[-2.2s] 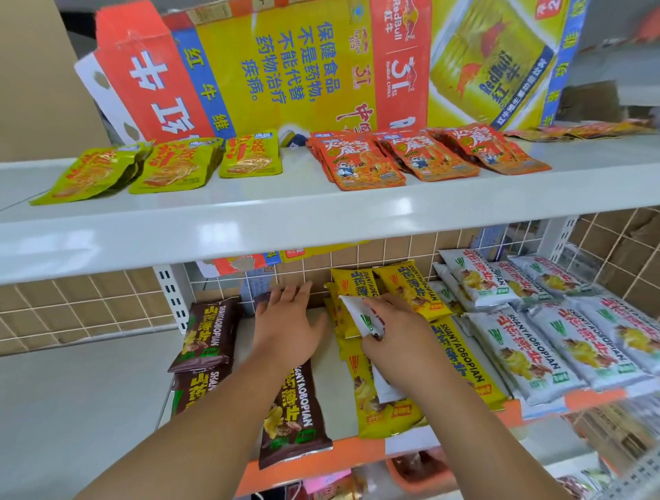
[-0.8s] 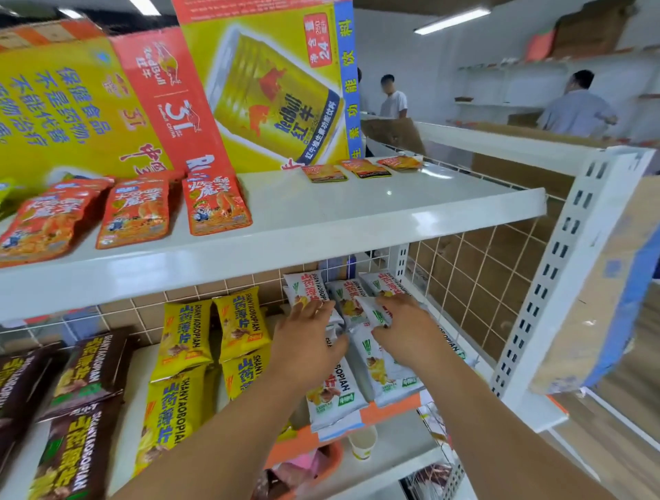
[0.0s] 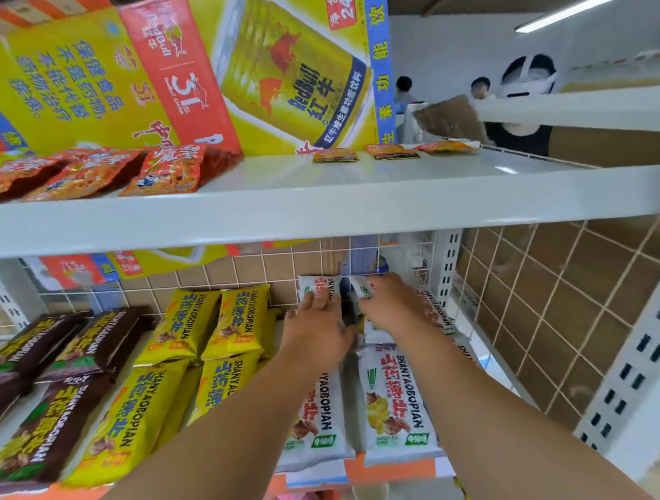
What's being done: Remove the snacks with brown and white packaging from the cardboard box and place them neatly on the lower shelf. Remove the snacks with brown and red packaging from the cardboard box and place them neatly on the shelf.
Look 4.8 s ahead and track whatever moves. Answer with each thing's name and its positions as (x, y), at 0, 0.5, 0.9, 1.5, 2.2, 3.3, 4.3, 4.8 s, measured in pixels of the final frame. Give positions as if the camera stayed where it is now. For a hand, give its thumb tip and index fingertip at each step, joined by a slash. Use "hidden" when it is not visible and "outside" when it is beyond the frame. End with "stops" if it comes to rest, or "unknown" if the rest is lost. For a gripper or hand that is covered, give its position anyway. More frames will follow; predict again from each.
white yam chip bag: (368, 307) (362, 313) (367, 310) (386, 313) hidden hidden hidden hidden
left hand: (353, 323)/(337, 288) (348, 322)/(336, 288) (343, 321)/(330, 284) (259, 372)/(232, 326) unknown
right hand: (366, 300)/(369, 296) (346, 300)/(366, 280) (355, 299)/(371, 289) (278, 355)/(299, 311) unknown

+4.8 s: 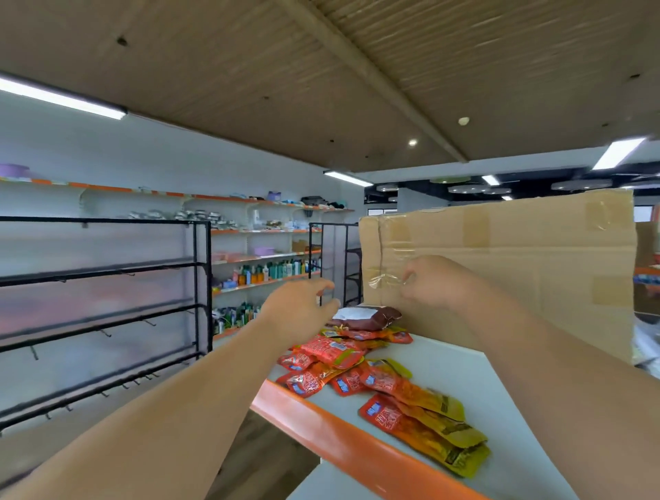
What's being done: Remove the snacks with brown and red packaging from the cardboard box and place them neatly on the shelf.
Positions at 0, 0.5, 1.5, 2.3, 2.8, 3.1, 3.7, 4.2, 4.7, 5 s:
brown yam chip bag: (365, 316) (365, 316) (469, 303) (595, 385) (556, 397) (556, 394) (575, 391) (578, 404) (638, 423) outside
small red and yellow snack pouch: (412, 392) (412, 392) (412, 392) (412, 392) (412, 392) (420, 393) (477, 395) (504, 395) (540, 398) (652, 394)
left hand: (337, 295)/(334, 279) (318, 277)/(320, 269) (426, 315)/(425, 294) (529, 353)/(506, 364) (410, 393)/(447, 387) (406, 384)/(444, 388) (475, 373)/(513, 387) (515, 395)/(510, 389) (539, 406)/(522, 384) (656, 433)/(647, 371)
right hand: (404, 291)/(404, 288) (351, 300)/(356, 294) (442, 286)/(441, 275) (538, 350)/(544, 315) (527, 403)/(517, 360) (538, 401)/(532, 363) (577, 395)/(567, 376) (571, 409)/(566, 378) (622, 429)/(596, 380) outside

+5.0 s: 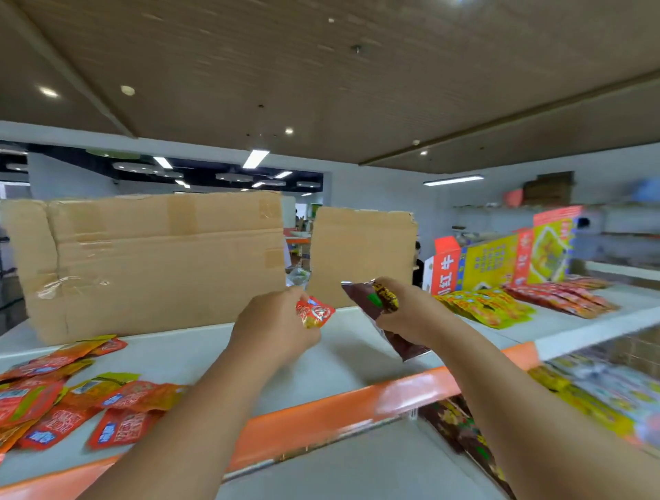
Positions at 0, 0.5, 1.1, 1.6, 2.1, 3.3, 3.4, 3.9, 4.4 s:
brown yam chip bag: (386, 318) (650, 357) outside (653, 469) (536, 462) (503, 464) (505, 461) (499, 455) (499, 455)
small red and yellow snack pouch: (312, 312) (543, 339) outside (588, 461) (519, 469) (505, 475) (511, 468) (554, 441) (628, 381)
left hand: (318, 331)/(310, 300) (565, 361)/(547, 319) outside (627, 480)/(591, 443) (550, 476)/(520, 449) (535, 476)/(504, 451) (541, 472)/(511, 447) (584, 448)/(555, 420) outside/(641, 366)
right hand: (383, 321)/(373, 280) (653, 362)/(637, 299) outside outside/(639, 424) (547, 461)/(532, 424) (514, 452)/(503, 420) (521, 448)/(510, 417) (579, 437)/(566, 413) (657, 379)/(637, 355)

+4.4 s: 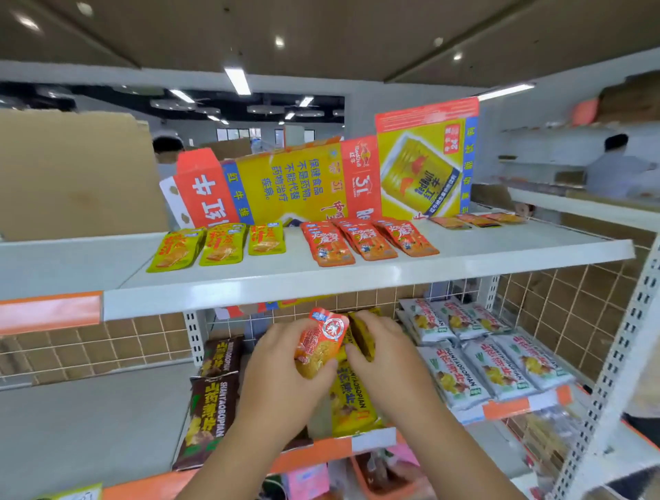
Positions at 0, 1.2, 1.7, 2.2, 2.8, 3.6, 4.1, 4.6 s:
small red and yellow snack pouch: (321, 341) (483, 190) (484, 206) (472, 216) stops
left hand: (332, 361)/(318, 323) (488, 191)/(469, 182) (480, 203)/(468, 207) (469, 206)/(450, 214) (468, 209)/(448, 209) (473, 206)/(447, 208) (476, 212)/(453, 216) (469, 213)/(451, 215)
right hand: (347, 342)/(354, 308) (527, 190)/(526, 178) (494, 183)/(493, 185) (476, 198)/(472, 202) (470, 202)/(465, 205) stops

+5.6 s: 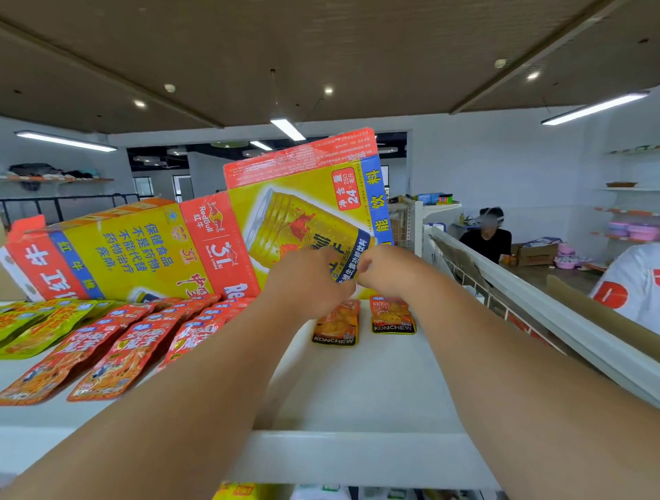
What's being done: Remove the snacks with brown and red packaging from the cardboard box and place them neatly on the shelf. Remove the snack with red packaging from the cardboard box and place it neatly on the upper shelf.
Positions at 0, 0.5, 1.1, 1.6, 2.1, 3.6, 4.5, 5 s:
left hand: (354, 278)/(341, 259) (181, 252)/(177, 211) unknown
right hand: (363, 275)/(365, 275) (222, 230)/(222, 216) outside outside outside outside outside outside

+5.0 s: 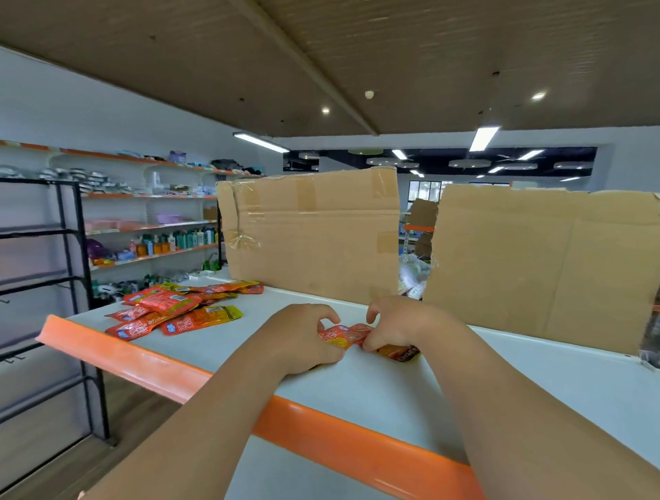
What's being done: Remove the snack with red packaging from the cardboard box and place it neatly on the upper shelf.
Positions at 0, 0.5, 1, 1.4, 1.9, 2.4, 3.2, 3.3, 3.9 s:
small red and yellow snack pouch: (334, 337) (348, 315) (600, 306) hidden hidden hidden hidden hidden hidden
small red and yellow snack pouch: (386, 345) (405, 327) outside hidden hidden hidden hidden hidden hidden
left hand: (343, 349)/(342, 321) (353, 335)/(354, 311) (618, 342)/(604, 293) unknown
right hand: (365, 345)/(372, 327) (399, 331)/(406, 320) outside unknown

